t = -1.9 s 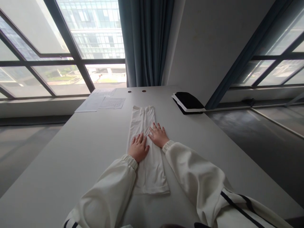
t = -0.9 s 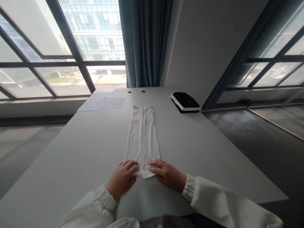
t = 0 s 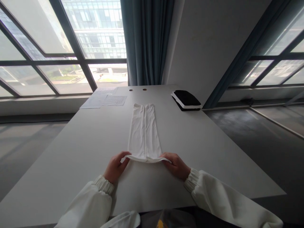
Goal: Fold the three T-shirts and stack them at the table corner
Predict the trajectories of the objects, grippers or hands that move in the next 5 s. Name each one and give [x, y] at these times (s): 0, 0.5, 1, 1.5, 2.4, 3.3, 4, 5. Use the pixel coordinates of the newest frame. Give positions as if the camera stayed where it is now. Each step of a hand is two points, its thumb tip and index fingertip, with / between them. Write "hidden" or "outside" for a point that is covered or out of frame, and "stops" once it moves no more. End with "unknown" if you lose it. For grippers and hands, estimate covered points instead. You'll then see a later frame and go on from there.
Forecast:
left hand: [129, 158]/[131, 156] [129, 142]/[131, 142] [130, 139]/[129, 141] [130, 138]/[129, 139] [135, 143]/[136, 142] [134, 144]/[133, 145] [132, 137]/[131, 140] [144, 146]/[143, 137]
right hand: [163, 160]/[160, 163] [157, 140]/[154, 141] [157, 138]/[156, 138] [157, 137]/[156, 137] [156, 138]/[155, 137] [161, 141]/[161, 142] [157, 133]/[157, 132] [148, 145]/[148, 136]

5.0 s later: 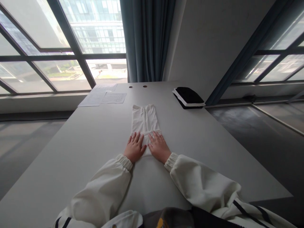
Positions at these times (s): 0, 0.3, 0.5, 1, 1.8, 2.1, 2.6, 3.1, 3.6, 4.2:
white T-shirt: [146, 129] [146, 129] [146, 130] [146, 132] [147, 150] [149, 151] [149, 154] [149, 153] [150, 154] [150, 156]
left hand: [145, 145]/[144, 135] [143, 142]/[142, 134] [140, 139]/[139, 132] [141, 142]/[139, 134] [136, 155]/[138, 147] [133, 130]/[134, 126] [136, 120]/[136, 116] [133, 116]/[132, 114] [133, 119]/[132, 113] [133, 139]/[134, 138]
right hand: [149, 145]/[149, 135] [149, 144]/[149, 134] [151, 142]/[150, 133] [152, 144]/[151, 135] [156, 161]/[153, 152] [159, 134]/[157, 129] [153, 119]/[152, 115] [157, 115]/[155, 111] [156, 119]/[158, 118] [161, 136]/[160, 138]

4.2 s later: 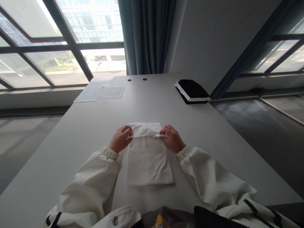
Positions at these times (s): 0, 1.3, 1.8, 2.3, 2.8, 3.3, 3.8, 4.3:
white T-shirt: [149, 156] [148, 156] [149, 156] [148, 155] [149, 154] [147, 154] [147, 153] [148, 142]
left hand: [130, 137]/[131, 137] [130, 126]/[132, 126] [128, 126]/[130, 125] [138, 126]/[141, 121] [138, 133]/[137, 124] [136, 194]/[139, 175] [129, 176]/[138, 173] [129, 137]/[131, 137]
right hand: [160, 134]/[159, 137] [160, 125]/[155, 124] [160, 124]/[158, 124] [153, 126]/[149, 119] [151, 132]/[148, 124] [163, 182]/[155, 168] [165, 169]/[158, 170] [166, 133]/[164, 139]

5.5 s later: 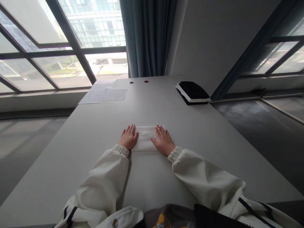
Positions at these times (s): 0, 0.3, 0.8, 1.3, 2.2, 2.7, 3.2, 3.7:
white T-shirt: [145, 139] [147, 139] [153, 139] [152, 139] [151, 143] [153, 142] [154, 143] [172, 108]
left hand: [137, 133]/[134, 125] [133, 132]/[130, 124] [152, 135]/[149, 127] [146, 133]/[145, 127] [140, 131]/[141, 129] [149, 134]/[147, 132] [148, 135]/[147, 129] [139, 130]/[140, 127]
right hand: [152, 138]/[155, 128] [157, 135]/[159, 126] [157, 134]/[156, 127] [157, 134]/[157, 126] [160, 135]/[159, 131] [159, 133]/[159, 130] [161, 137]/[157, 134] [178, 102]/[172, 102]

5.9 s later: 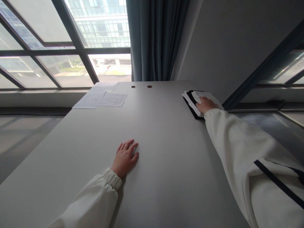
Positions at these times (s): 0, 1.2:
white T-shirt: [205, 99] [213, 104]
left hand: [136, 152]/[138, 144] [143, 158]/[145, 146]
right hand: [197, 100]/[198, 100] [156, 164]/[156, 149]

